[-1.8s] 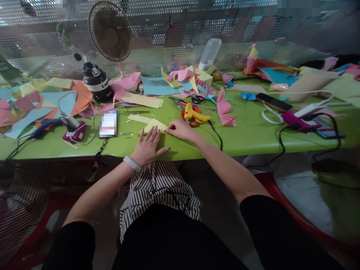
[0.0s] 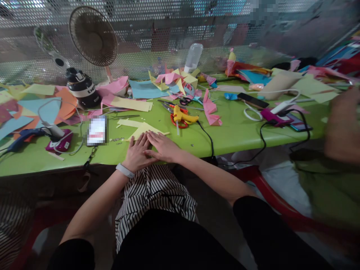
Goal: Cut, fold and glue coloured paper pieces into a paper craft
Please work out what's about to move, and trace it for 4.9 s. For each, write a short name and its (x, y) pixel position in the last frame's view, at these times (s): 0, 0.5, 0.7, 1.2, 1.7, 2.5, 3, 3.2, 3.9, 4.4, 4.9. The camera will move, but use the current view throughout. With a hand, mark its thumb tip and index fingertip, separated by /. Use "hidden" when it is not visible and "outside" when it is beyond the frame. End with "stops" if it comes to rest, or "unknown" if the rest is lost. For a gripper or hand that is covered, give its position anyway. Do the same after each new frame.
left hand: (159, 157)/(153, 135) (158, 158)/(152, 136) (158, 158)/(150, 135) (148, 156)/(134, 134) (165, 163)/(157, 138) (149, 160)/(143, 136) (149, 160)/(143, 135) (149, 159)/(142, 135) (131, 147)/(124, 135) (138, 144)/(138, 134) (138, 139)/(138, 140)
right hand: (143, 152)/(146, 134) (146, 153)/(153, 135) (151, 152)/(158, 136) (153, 154)/(158, 137) (155, 157)/(159, 137) (152, 151)/(160, 135) (146, 149)/(154, 134) (153, 148)/(162, 134) (160, 138)/(157, 141) (157, 137)/(156, 139) (156, 136)/(154, 138)

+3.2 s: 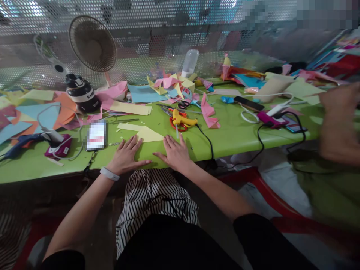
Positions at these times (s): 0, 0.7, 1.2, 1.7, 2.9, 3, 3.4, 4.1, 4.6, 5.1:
left hand: (150, 163)/(142, 139) (131, 151)/(124, 139) (138, 148)/(138, 138) (138, 144)/(138, 145) (137, 141)/(136, 144) (137, 140)/(137, 141) (157, 149)/(151, 137) (159, 151)/(151, 138) (159, 151)/(151, 138) (153, 154)/(151, 139)
right hand: (153, 153)/(162, 138) (160, 142)/(157, 144) (157, 140)/(156, 143) (156, 140)/(153, 141) (152, 137)/(159, 139) (152, 137)/(159, 139) (154, 138)/(159, 139) (155, 136)/(160, 139) (162, 131)/(164, 134) (144, 156)/(145, 139)

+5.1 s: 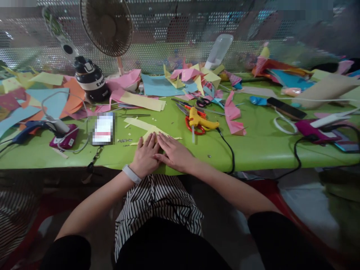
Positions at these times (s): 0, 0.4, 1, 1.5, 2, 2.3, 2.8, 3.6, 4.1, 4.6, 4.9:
left hand: (162, 155)/(161, 138) (165, 154)/(161, 137) (165, 154)/(159, 137) (164, 157)/(148, 138) (155, 161)/(141, 139) (152, 160)/(146, 140) (154, 159)/(147, 139) (147, 161)/(133, 137) (177, 161)/(163, 139) (145, 160)/(134, 140) (138, 158)/(133, 137)
right hand: (152, 157)/(154, 137) (154, 157)/(156, 137) (155, 157)/(160, 138) (160, 156)/(167, 136) (170, 153)/(179, 137) (145, 152)/(149, 134) (153, 154)/(161, 137) (166, 149)/(170, 137) (172, 151)/(171, 139) (171, 148)/(171, 138) (168, 143)/(169, 142)

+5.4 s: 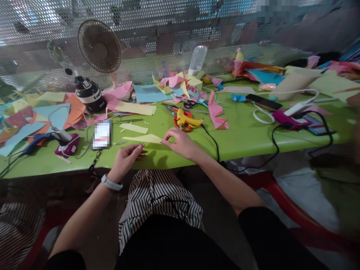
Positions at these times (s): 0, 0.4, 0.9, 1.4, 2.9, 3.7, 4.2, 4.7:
folded yellow paper triangle: (148, 139) (148, 125) (153, 126) (162, 115) (140, 121) (146, 118) (148, 120) (148, 120)
left hand: (144, 146)/(146, 150) (148, 129)/(148, 133) (151, 123)/(150, 126) (144, 120)/(143, 125) (137, 112)/(139, 115) (141, 115)/(142, 116) (140, 116)/(141, 117) (137, 110)/(145, 123)
right hand: (160, 141)/(164, 143) (157, 136)/(162, 137) (150, 115)/(155, 117) (164, 101)/(169, 106) (152, 115)/(156, 117) (154, 112)/(153, 113) (155, 113)/(152, 114) (151, 125)/(145, 123)

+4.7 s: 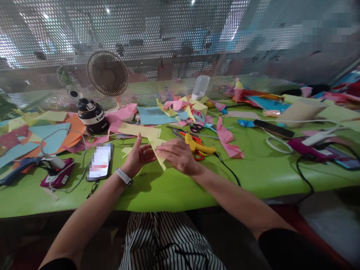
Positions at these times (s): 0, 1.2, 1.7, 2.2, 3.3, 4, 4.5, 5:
folded yellow paper triangle: (158, 148) (156, 151) (157, 149) (156, 145) (160, 148) (171, 160) (171, 160) (156, 139)
left hand: (146, 136)/(153, 149) (155, 145)/(151, 149) (155, 144)/(151, 148) (159, 148)/(158, 147) (164, 152)/(164, 154) (168, 159)/(166, 164) (169, 160)/(165, 165) (153, 142)/(153, 144)
right hand: (162, 154)/(155, 152) (158, 163)/(148, 166) (158, 162)/(149, 164) (155, 153)/(158, 153) (161, 145)/(162, 147) (161, 146)/(164, 148) (163, 141)/(165, 145) (161, 142)/(162, 145)

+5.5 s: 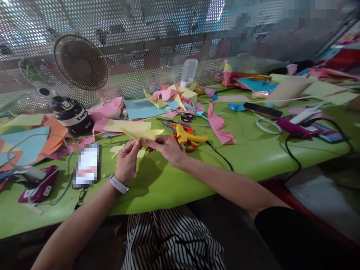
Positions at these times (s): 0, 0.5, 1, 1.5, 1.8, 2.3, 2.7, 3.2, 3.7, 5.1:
folded yellow paper triangle: (143, 136) (139, 134) (137, 131) (140, 138) (138, 140) (143, 136) (143, 136) (145, 133) (143, 137) (137, 137)
left hand: (141, 142)/(143, 142) (137, 140)/(137, 141) (135, 139)/(135, 140) (143, 141)/(141, 142) (148, 145)/(143, 140) (145, 143)/(141, 141) (147, 145)/(143, 146) (149, 146)/(144, 144) (148, 145)/(144, 144) (132, 134)/(130, 137)
right hand: (144, 144)/(145, 146) (154, 132)/(153, 135) (164, 121)/(162, 127) (149, 136)/(153, 142) (148, 138)/(152, 144) (151, 134)/(155, 141) (145, 143)/(152, 145) (146, 143)/(150, 145) (146, 139)/(153, 147) (180, 113)/(183, 114)

